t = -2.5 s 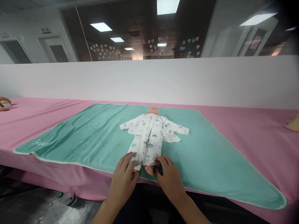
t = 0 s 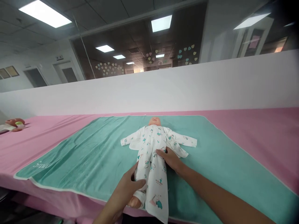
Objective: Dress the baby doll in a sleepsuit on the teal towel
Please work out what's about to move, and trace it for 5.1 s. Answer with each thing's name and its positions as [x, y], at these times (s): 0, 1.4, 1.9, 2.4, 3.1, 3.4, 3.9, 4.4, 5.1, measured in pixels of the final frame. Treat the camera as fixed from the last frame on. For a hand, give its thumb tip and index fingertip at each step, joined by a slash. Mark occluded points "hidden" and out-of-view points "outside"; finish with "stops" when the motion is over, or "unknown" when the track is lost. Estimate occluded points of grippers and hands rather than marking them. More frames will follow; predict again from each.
white printed sleepsuit top: [155, 131] [155, 131] [155, 131] [155, 131] [155, 132] [155, 132] [157, 132] [154, 137] [155, 139]
white printed sleepsuit pants: [152, 168] [154, 163] [154, 160] [155, 164] [155, 170] stops
left hand: [144, 179]/[144, 160] [150, 150]/[151, 144] unknown
right hand: [158, 150]/[157, 147] [164, 153]/[160, 153] [161, 157]/[157, 155] [164, 157]/[159, 158] [180, 149]/[177, 148] [173, 142]/[170, 140] [176, 125]/[176, 131] [156, 147]/[152, 141] [162, 155]/[162, 151]

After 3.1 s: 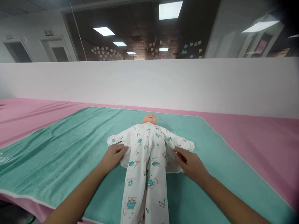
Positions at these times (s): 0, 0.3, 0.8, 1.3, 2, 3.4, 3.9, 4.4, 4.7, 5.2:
white printed sleepsuit top: [149, 129] [148, 129] [148, 130] [142, 135] [147, 140] [149, 141] stops
left hand: [126, 147]/[120, 156] [129, 135]/[126, 133] [131, 136]/[128, 140] unknown
right hand: [177, 155]/[172, 153] [168, 144]/[165, 141] [175, 125]/[174, 133] [148, 150]/[144, 142] [154, 162]/[155, 157] [156, 131]/[158, 134] [147, 126]/[150, 129] [148, 126]/[150, 126] [154, 122]/[154, 125] [153, 121]/[153, 123]

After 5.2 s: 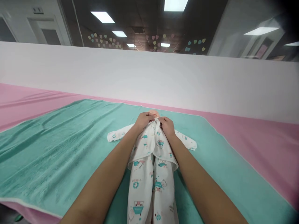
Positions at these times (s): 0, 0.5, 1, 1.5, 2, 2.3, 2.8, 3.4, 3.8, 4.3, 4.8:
left hand: [155, 117]/[155, 118] [155, 119]/[155, 117] [155, 120]/[155, 118] [156, 118]/[155, 120] [153, 120]/[154, 118] [153, 121]/[153, 117] [153, 120]/[152, 119] [152, 124]/[154, 125] [155, 129]/[155, 130] stops
right hand: [159, 118]/[158, 120] [157, 119]/[156, 120] [157, 119]/[156, 121] [156, 121]/[157, 120] [154, 122]/[156, 120] [155, 122]/[154, 120] [155, 122]/[153, 121] [154, 127]/[155, 128] [156, 129]/[156, 130] [157, 128]/[156, 130] [157, 129]/[157, 128]

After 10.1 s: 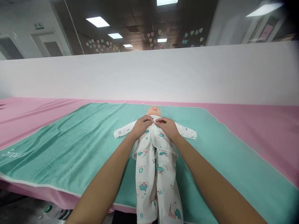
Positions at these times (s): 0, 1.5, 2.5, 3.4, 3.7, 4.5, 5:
left hand: [153, 121]/[154, 122] [152, 122]/[155, 121] [151, 133]/[152, 135] [152, 129]/[152, 132] [152, 129]/[152, 132] [154, 129]/[155, 132] [155, 129]/[155, 135]
right hand: [156, 123]/[156, 122] [157, 123]/[156, 124] [152, 135]/[155, 136] [156, 135]/[157, 136] [159, 128]/[159, 132] [159, 127]/[158, 131] [156, 132]/[159, 130]

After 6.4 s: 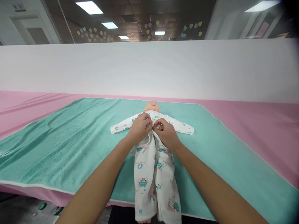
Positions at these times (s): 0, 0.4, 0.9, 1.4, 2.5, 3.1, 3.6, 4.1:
left hand: [151, 123]/[152, 128] [150, 125]/[151, 129] [153, 123]/[152, 120] [152, 124]/[154, 123] [116, 126]/[112, 130] [109, 120]/[109, 120] [129, 141]/[128, 136] [148, 223]/[151, 196]
right hand: [155, 127]/[155, 126] [154, 128]/[155, 126] [156, 125]/[157, 124] [157, 126]/[156, 125] [191, 127]/[194, 131] [197, 119]/[199, 122] [177, 142]/[176, 137] outside/[165, 200]

